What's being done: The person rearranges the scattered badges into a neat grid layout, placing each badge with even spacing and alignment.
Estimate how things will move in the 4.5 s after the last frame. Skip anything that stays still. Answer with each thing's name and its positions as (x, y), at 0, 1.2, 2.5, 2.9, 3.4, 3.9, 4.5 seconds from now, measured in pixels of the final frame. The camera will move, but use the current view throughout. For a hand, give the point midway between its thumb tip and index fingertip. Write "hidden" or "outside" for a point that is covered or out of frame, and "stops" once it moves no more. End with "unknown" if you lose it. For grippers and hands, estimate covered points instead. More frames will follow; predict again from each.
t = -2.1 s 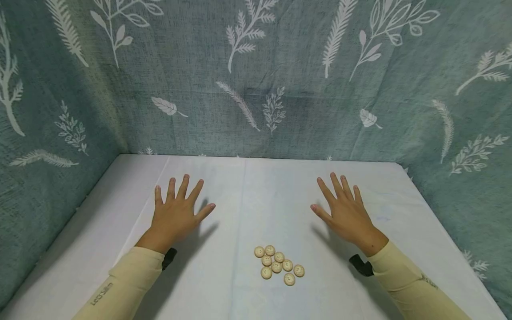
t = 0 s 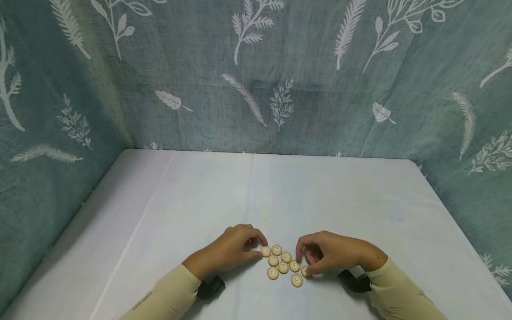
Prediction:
round cream button badge: (306, 271) (307, 269) (306, 266) (306, 266) (306, 263) (308, 251) (311, 240)
right hand: (296, 267) (299, 268) (299, 267) (299, 266) (299, 264) (300, 252) (303, 241)

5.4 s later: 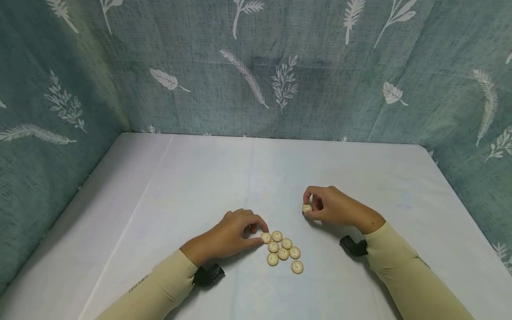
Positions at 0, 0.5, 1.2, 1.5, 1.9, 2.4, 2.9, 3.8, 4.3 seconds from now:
right hand: (300, 211) (301, 209) (301, 210) (300, 210) (300, 210) (299, 210) (296, 213) (287, 225) (285, 238)

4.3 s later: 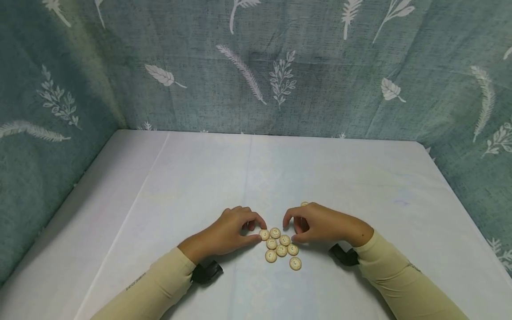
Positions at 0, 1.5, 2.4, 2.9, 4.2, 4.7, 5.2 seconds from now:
round cream button badge: (285, 240) (285, 240) (285, 240) (285, 239) (293, 228) (297, 223) (300, 219)
right hand: (283, 235) (279, 241) (278, 240) (278, 240) (287, 228) (290, 224) (292, 220)

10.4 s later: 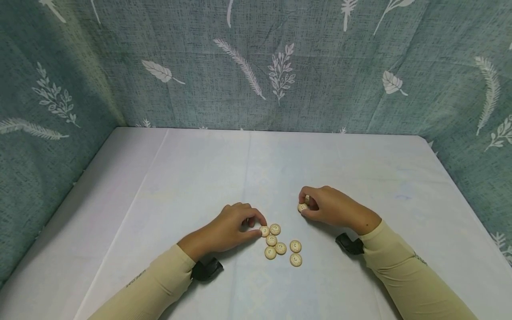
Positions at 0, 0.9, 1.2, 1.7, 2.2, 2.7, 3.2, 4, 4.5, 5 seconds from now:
round cream button badge: (302, 207) (316, 199) stops
right hand: (295, 208) (308, 200) (310, 201) (309, 202) (304, 202) (290, 234) (288, 246) stops

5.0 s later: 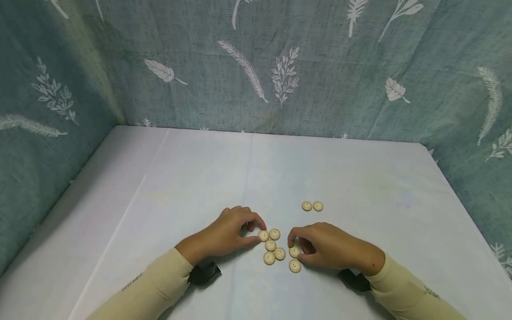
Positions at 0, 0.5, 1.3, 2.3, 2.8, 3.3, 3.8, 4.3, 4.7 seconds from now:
round cream button badge: (294, 252) (296, 251) (308, 233) (321, 213) (329, 207) stops
right hand: (289, 253) (290, 250) (301, 231) (314, 215) (322, 209) stops

